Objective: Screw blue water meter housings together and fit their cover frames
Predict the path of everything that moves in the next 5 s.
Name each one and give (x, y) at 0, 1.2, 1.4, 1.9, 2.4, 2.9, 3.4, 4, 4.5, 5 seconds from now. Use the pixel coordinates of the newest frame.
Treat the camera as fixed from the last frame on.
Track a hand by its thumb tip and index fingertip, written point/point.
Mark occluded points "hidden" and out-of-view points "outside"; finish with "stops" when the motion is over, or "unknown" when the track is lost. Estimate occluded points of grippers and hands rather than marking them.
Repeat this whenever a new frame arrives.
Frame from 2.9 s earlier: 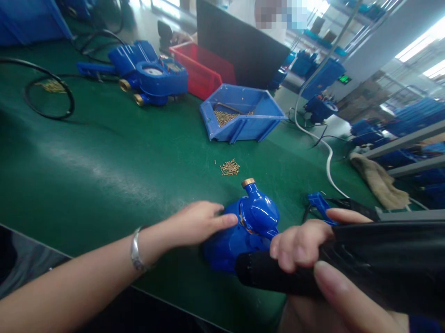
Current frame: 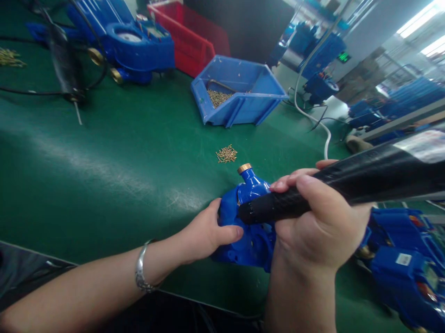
black electric screwdriver: (344, 183) (341, 201) (312, 198) (313, 216) stops
blue water meter: (245, 227) (255, 236) (256, 241) (238, 227) (262, 255) (249, 222) (258, 225) (260, 224) (247, 223) (232, 211)
left hand: (247, 230)/(236, 202) (232, 221)/(205, 185) (280, 215)/(282, 199) (307, 267)/(291, 234) (304, 187)/(291, 190) (227, 175)/(231, 183) (257, 183)/(246, 183) (263, 178)/(259, 185) (231, 187)/(227, 195) (233, 273)/(227, 224)
right hand: (301, 175)/(328, 165) (325, 184)/(340, 181) (301, 199)/(309, 193) (263, 279)/(263, 246) (315, 230)/(289, 207) (261, 251)/(267, 201) (271, 236)/(265, 204) (281, 223)/(262, 204) (258, 234)/(279, 200) (237, 233)/(272, 196)

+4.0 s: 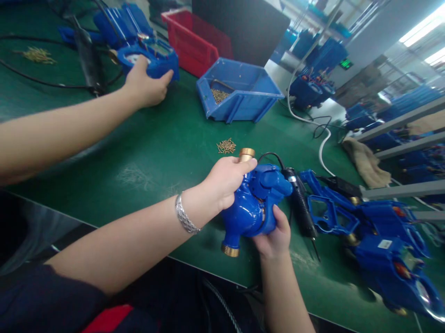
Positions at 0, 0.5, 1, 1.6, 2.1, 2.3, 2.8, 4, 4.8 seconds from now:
blue water meter: (254, 203) (243, 203) (230, 192) (212, 191) (218, 194) (214, 197) (215, 202) (213, 203) (211, 181)
left hand: (256, 160)/(252, 164) (230, 170)/(226, 176) (228, 235)/(225, 200) (217, 234)/(230, 193) (221, 235)/(238, 190) (220, 236)/(238, 192) (234, 228)/(234, 190) (224, 233)/(226, 191) (236, 224)/(231, 186)
right hand: (271, 200)/(256, 188) (250, 203)/(271, 182) (232, 200)/(264, 176) (217, 242)/(239, 199) (205, 221)/(224, 190) (204, 220)/(220, 193) (199, 229)/(225, 194) (195, 232)/(224, 204) (205, 208)/(240, 148)

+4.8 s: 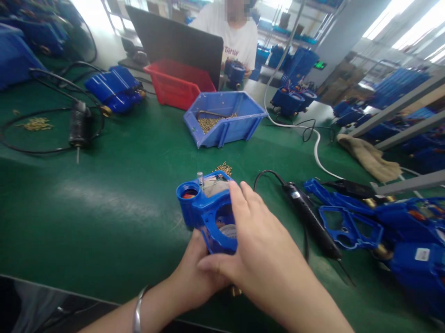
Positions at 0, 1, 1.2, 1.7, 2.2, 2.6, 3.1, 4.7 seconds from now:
blue water meter: (210, 217) (233, 236) (232, 234) (229, 237) (230, 233) (241, 228) (259, 229) (206, 230)
left hand: (243, 272)/(231, 222) (238, 279)/(233, 225) (238, 273)/(235, 231) (237, 266)/(228, 227) (243, 273)/(228, 232) (245, 268)/(240, 232) (239, 212)/(238, 209) (202, 212)/(208, 198)
right hand: (204, 264)/(232, 183) (228, 307)/(250, 239) (219, 270)/(239, 234) (225, 263)/(243, 239) (254, 270)/(258, 230) (239, 225)/(255, 183) (276, 224)/(272, 201) (208, 237)/(228, 196)

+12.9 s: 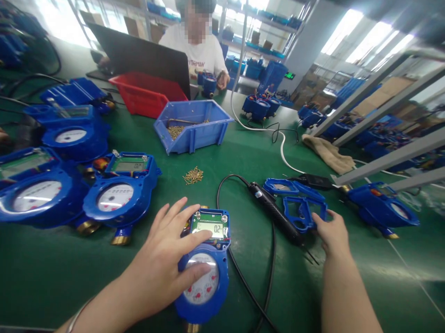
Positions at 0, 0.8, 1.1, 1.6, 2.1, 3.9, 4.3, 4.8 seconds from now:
blue water meter: (203, 264) (207, 266) (196, 251) (196, 251) (196, 251) (196, 251) (203, 265) (201, 264)
blue cover frame: (305, 211) (327, 232) (333, 304) outside hidden hidden (189, 223) (182, 222)
left hand: (204, 256)/(211, 236) (210, 253)/(214, 225) (268, 242)/(266, 217) (284, 280)/(261, 247) (276, 238)/(256, 252) (226, 301)/(240, 300) (189, 244)/(176, 205) (190, 256)/(189, 208)
right hand: (316, 209)/(322, 210) (343, 237)/(345, 226) (312, 270)/(313, 257) (327, 293)/(328, 281) (321, 297)/(325, 287) unknown

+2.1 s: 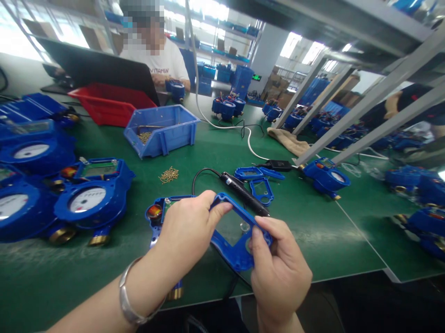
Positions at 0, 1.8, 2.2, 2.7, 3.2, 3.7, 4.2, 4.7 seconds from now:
blue water meter: (163, 227) (163, 227) (181, 243) (176, 241) (177, 241) (180, 239) (180, 240) (174, 236)
blue cover frame: (236, 231) hidden (146, 191) (147, 199) (148, 201) (156, 202) (157, 201) (144, 205)
left hand: (225, 200)/(213, 215) (180, 239)/(192, 239) (164, 225)/(151, 199) (162, 231)/(163, 199) (162, 224)/(162, 199) (166, 211)/(164, 200) (166, 214)/(163, 201) (161, 220)/(168, 197)

